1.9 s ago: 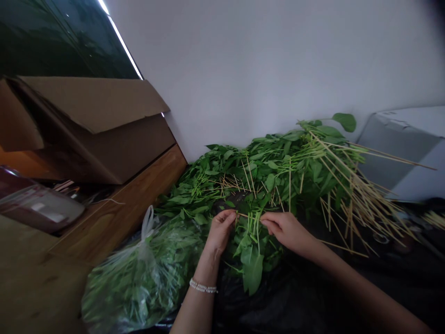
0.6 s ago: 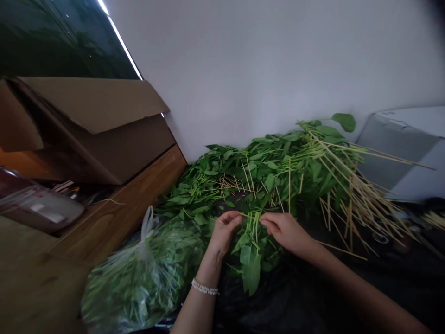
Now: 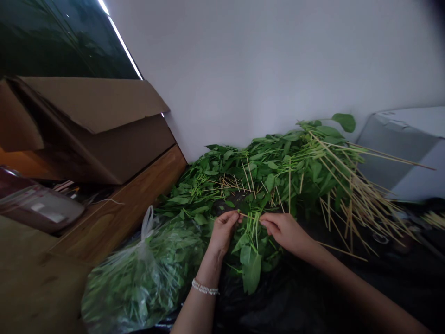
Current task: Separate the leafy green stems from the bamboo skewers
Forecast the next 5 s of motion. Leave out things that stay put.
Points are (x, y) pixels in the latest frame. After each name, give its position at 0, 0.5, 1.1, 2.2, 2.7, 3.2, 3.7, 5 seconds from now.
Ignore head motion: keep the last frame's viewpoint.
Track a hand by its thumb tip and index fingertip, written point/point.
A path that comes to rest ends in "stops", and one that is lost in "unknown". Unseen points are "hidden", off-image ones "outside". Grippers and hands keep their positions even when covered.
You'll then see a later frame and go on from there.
left hand: (240, 214)/(240, 213) (238, 214)/(238, 212) (238, 214)/(239, 213) (241, 217)/(240, 216) (241, 217)/(241, 217) (246, 220)/(245, 220) (242, 217)/(243, 215) (213, 213)/(216, 211)

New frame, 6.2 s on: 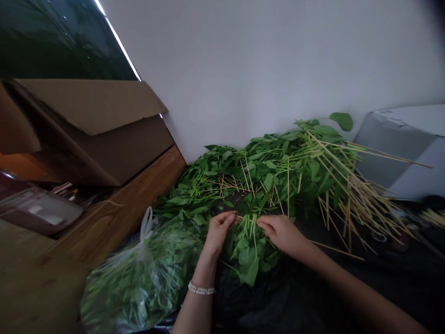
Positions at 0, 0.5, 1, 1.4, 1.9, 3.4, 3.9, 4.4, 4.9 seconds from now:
bamboo skewer threaded with leafy stems: (252, 220) (252, 221) (251, 221) (252, 222) (252, 223) (293, 180) (291, 180) stops
left hand: (237, 215)/(238, 213) (239, 217)/(239, 214) (239, 217)/(238, 218) (241, 219)/(240, 219) (241, 220)/(240, 220) (254, 235)/(252, 227) (245, 227)/(248, 222) (235, 220)/(234, 208) (249, 229)/(247, 220)
right hand: (260, 224)/(259, 232) (260, 224)/(256, 230) (260, 225)/(256, 230) (261, 226)/(259, 233) (260, 226)/(258, 234) (302, 188)/(303, 195) (298, 187)/(294, 191) stops

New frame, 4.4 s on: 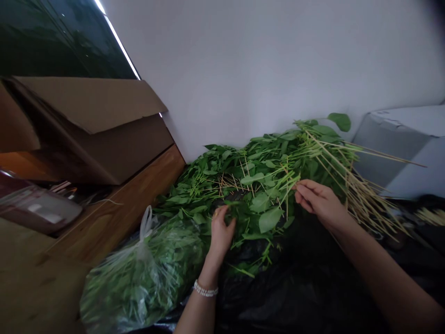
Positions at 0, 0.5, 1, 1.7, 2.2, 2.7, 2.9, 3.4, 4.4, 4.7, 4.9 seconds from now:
bamboo skewer threaded with leafy stems: (291, 178) (289, 180) (289, 182) (279, 195) (253, 218) (253, 219) (253, 219) (252, 219) (251, 221) (249, 220) (241, 211)
leafy green stem: hidden hidden (262, 254) (237, 232) (233, 236) (233, 236) (233, 236) (233, 237) (233, 239) (234, 240) hidden
left hand: (234, 219)/(234, 207) (249, 227)/(247, 218) (267, 263)/(267, 249) (235, 214)/(235, 210) (237, 214)/(237, 210) (236, 213)/(237, 211) (236, 213)/(237, 211) (238, 214)/(237, 212) (238, 215)/(239, 215) (244, 220)/(243, 217) (227, 211)/(226, 210)
right hand: (296, 186)/(293, 189) (295, 187)/(291, 190) (293, 188)/(290, 191) (286, 197)/(285, 204) (261, 222)/(262, 230) (261, 221)/(262, 230) (261, 221)/(262, 230) (261, 222)/(261, 230) (259, 223)/(261, 233) (258, 222)/(256, 229) (266, 217)/(263, 222)

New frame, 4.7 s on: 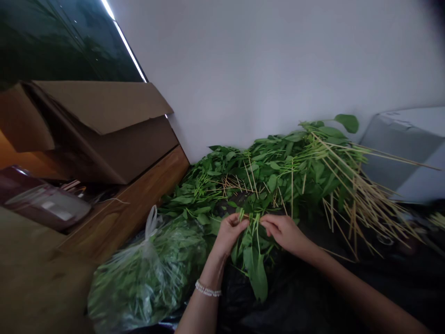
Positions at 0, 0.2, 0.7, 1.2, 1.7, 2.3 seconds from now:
bamboo skewer threaded with leafy stems: (253, 221) (245, 212) (255, 168) (250, 188) (247, 183) (235, 165)
left hand: (249, 221)/(247, 218) (231, 212)/(230, 210) (213, 204)/(224, 202) (260, 212)/(260, 208) (259, 192)/(260, 194) (253, 173)/(251, 170)
right hand: (263, 223)/(260, 230) (271, 219)/(268, 223) (284, 203)/(278, 205) (270, 214)/(265, 215) stops

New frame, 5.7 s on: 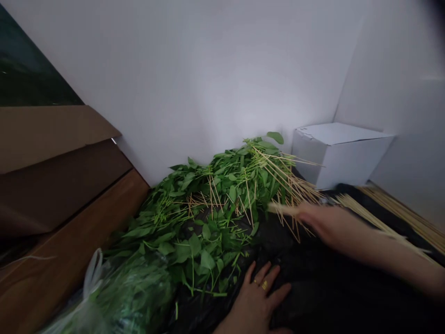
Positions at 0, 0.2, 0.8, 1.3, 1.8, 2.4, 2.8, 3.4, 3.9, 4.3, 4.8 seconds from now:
single bamboo skewer: hidden hidden hidden (236, 225) (235, 234) stops
left hand: outside/(291, 286) outside/(293, 286) outside/(295, 294) (215, 233)/(217, 232) (223, 241)/(223, 238) (207, 232)/(209, 228) (213, 232)/(214, 228) (222, 238)/(221, 231) (223, 238)/(221, 231) (224, 238)/(223, 233) (223, 238)/(224, 234)

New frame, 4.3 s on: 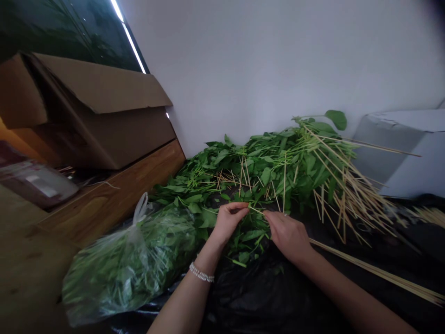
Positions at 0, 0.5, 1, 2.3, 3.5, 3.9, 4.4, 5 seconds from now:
single bamboo skewer: (263, 213) (263, 212) (263, 215) (262, 215) hidden (297, 197) (267, 209) (264, 212)
leafy green stem: (246, 225) (247, 224) (248, 226) (250, 226) hidden (286, 225) (264, 230) (261, 232)
leafy green stem: hidden hidden hidden hidden hidden (246, 230) (245, 211) (239, 203)
left hand: (251, 210)/(250, 206) (251, 209)/(251, 207) (253, 210)/(252, 211) (255, 211)/(255, 213) (237, 210)/(241, 208) (245, 233)/(240, 230) (244, 209)/(241, 208) (235, 200)/(231, 199)

